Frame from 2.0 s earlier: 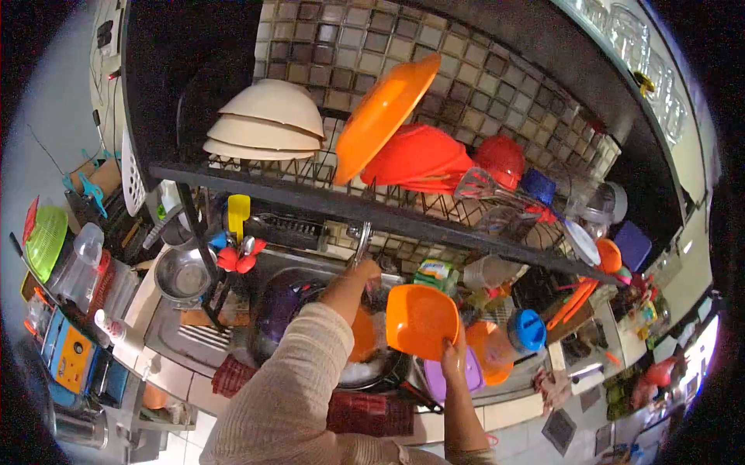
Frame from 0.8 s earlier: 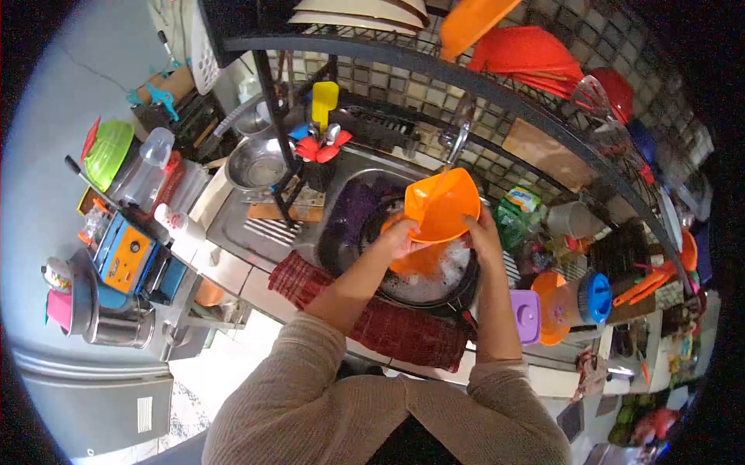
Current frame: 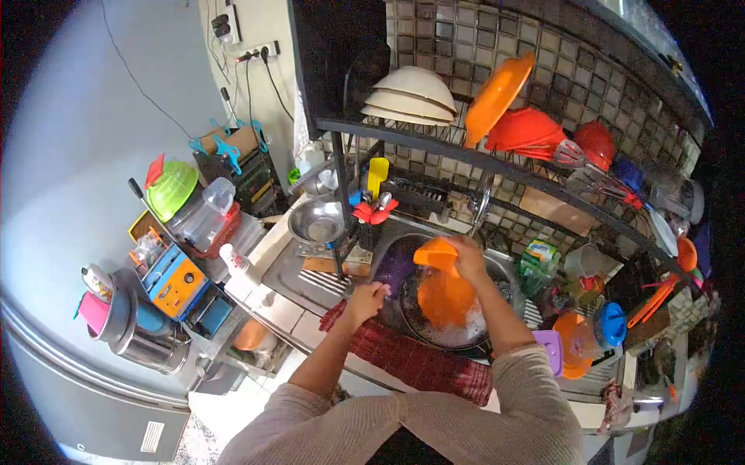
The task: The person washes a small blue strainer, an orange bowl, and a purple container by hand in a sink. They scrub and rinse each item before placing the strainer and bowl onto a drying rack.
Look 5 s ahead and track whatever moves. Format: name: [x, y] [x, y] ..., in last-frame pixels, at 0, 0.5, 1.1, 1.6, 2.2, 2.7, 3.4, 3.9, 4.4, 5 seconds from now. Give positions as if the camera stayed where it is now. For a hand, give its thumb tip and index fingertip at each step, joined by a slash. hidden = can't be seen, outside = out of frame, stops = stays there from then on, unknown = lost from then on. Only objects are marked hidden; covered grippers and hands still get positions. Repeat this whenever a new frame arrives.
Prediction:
orange plastic scoop bowl with handle: [438, 256] [444, 238] [467, 295] [599, 310] [565, 109] [547, 114] [533, 129] stops
left hand: [386, 287]/[388, 295] [401, 264]/[408, 274] [441, 288]/[455, 293] [384, 305]/[389, 303] [363, 318]/[371, 317] [346, 321]/[353, 316] [415, 323]/[420, 322] [396, 336]/[399, 336] [373, 347]/[376, 350] [386, 350]/[385, 349]
right hand: [457, 258]/[444, 239] [462, 246]/[466, 237] [484, 328]/[472, 319] [625, 339]/[616, 306] [596, 127]/[569, 91] [565, 139]/[551, 97] [616, 136]/[603, 122] [465, 305]/[460, 291] [456, 307]/[457, 287] [455, 301]/[456, 292]

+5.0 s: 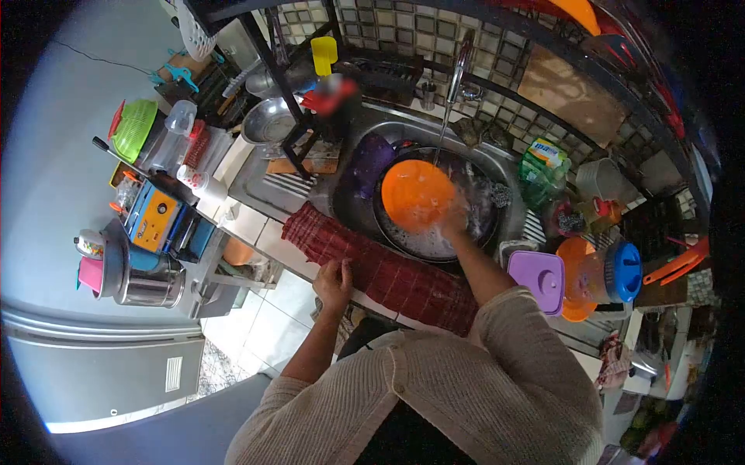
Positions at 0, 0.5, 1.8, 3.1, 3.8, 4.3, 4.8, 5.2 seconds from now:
round orange plastic plate: [418, 195] [413, 202] [408, 183] [427, 166] [461, 167] [435, 174] [444, 162] [470, 157]
left hand: [344, 261]/[344, 261] [343, 260]/[341, 260] [402, 205]/[390, 182] [394, 165]/[398, 158] [434, 143]/[449, 145] [390, 149]/[411, 150] [396, 143]/[396, 140] [481, 185]/[480, 153]
right hand: [441, 203]/[442, 191] [430, 219]/[432, 214] [401, 137]/[413, 135] [446, 155]/[469, 156] [459, 207]/[453, 180] [432, 122]/[446, 119] [483, 165]/[469, 154] [512, 172]/[501, 161]

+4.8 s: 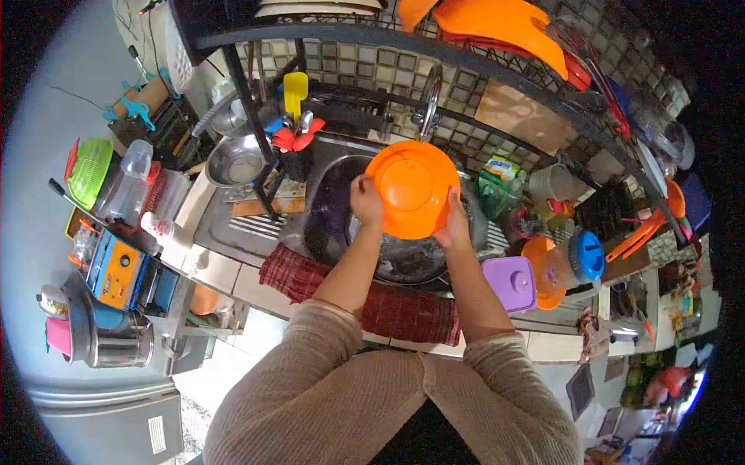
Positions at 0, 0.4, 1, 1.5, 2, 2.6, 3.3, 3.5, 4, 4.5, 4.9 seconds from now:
round orange plastic plate: [411, 189] [438, 182] [445, 175] [430, 183] [395, 174] [412, 190] [438, 204] [431, 198] [411, 186] stops
left hand: [366, 177]/[364, 173] [455, 208]/[451, 179] [414, 174]/[400, 156] [391, 178]/[411, 173] [347, 179]/[369, 167] [364, 175]/[386, 170] [448, 181]/[441, 162] [420, 160]/[415, 156] [369, 172]/[383, 169] [362, 178]/[378, 179] [372, 174]/[361, 170]
right hand: [453, 189]/[437, 181] [479, 192]/[467, 183] [493, 184]/[475, 174] [452, 197]/[472, 182] [384, 187]/[409, 156] [457, 173]/[442, 178] [455, 190]/[449, 187] [462, 191]/[454, 189] [413, 195]/[436, 179] [442, 162]/[425, 163] [458, 184]/[443, 180]

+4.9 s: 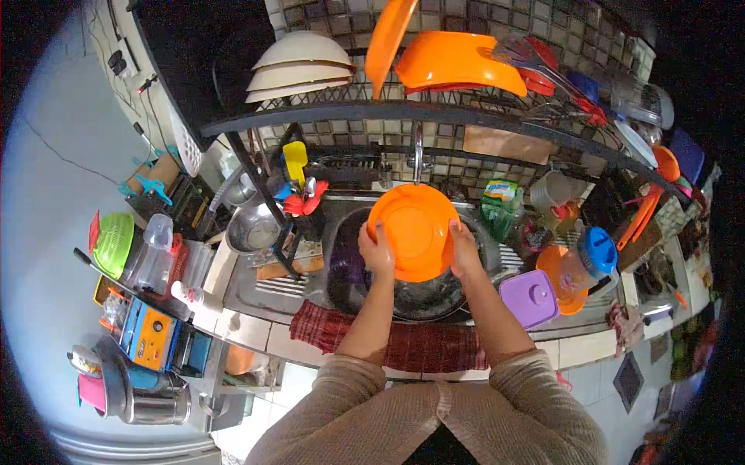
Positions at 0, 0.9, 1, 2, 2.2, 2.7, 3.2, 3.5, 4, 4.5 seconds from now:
round orange plastic plate: [413, 232] [404, 232] [409, 236] [402, 227] [421, 226] [440, 236] [461, 237] [452, 235] [428, 257] [422, 241]
left hand: [378, 224]/[368, 222] [383, 208]/[400, 208] [376, 213]/[398, 215] [358, 234]/[370, 222] [382, 230]/[386, 226] [404, 229]/[408, 221] [424, 219]/[415, 229] [409, 215]/[421, 224] [388, 223]/[414, 232] [377, 237]/[388, 230]
right hand: [457, 218]/[443, 217] [414, 255]/[415, 248] [417, 261]/[416, 252] [430, 242]/[422, 242] [440, 244]/[435, 238] [454, 259]/[452, 247] [471, 264]/[471, 252] [466, 266]/[468, 256] [461, 267]/[453, 250] [449, 230]/[463, 216]

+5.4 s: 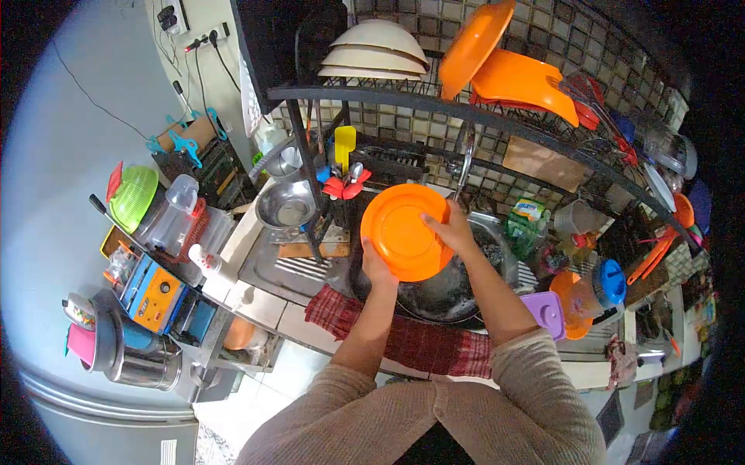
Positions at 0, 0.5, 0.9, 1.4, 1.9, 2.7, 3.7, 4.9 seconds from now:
round orange plastic plate: [407, 231] [422, 230] [434, 229] [474, 233] [476, 230] [477, 233] [413, 227] [407, 236]
left hand: [364, 239]/[377, 228] [383, 238]/[393, 225] [395, 233]/[405, 222] [430, 218]/[443, 220] [432, 224]/[455, 230] [446, 236]/[442, 224] [398, 251]/[394, 245] [395, 260]/[390, 251]
right hand: [429, 211]/[439, 204] [434, 215]/[451, 197] [437, 212]/[447, 191] [501, 211]/[511, 216] [525, 208]/[513, 211] [505, 241]/[506, 236] [433, 207]/[439, 203] [448, 206]/[452, 193]

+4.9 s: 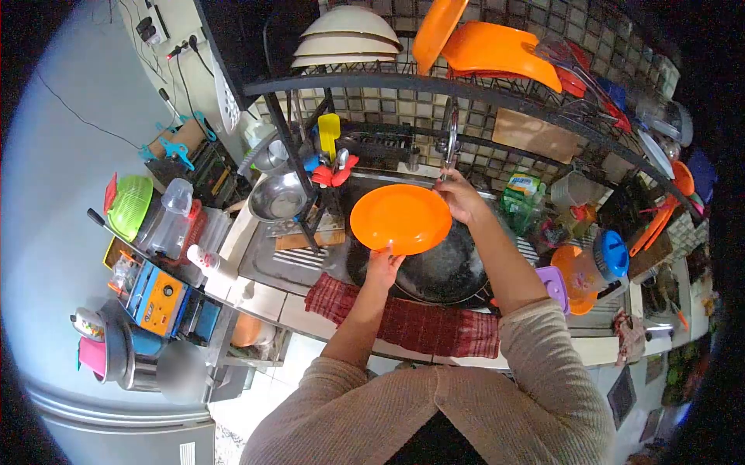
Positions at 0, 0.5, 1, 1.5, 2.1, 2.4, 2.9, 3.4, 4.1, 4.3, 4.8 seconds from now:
left hand: [390, 243]/[385, 235] [391, 245]/[386, 237] [380, 248]/[375, 239] [382, 245]/[377, 237] [378, 249]/[373, 239] [385, 255]/[381, 245] [390, 265]/[382, 259] [386, 235]/[379, 225] [370, 247]/[365, 237] stops
right hand: [437, 184]/[441, 171] [439, 189]/[447, 175] [431, 189]/[432, 178] [439, 183]/[441, 173] [438, 182]/[445, 172] [444, 183]/[450, 171] [439, 188]/[434, 172] [431, 199]/[433, 191] [447, 201]/[443, 187] stops

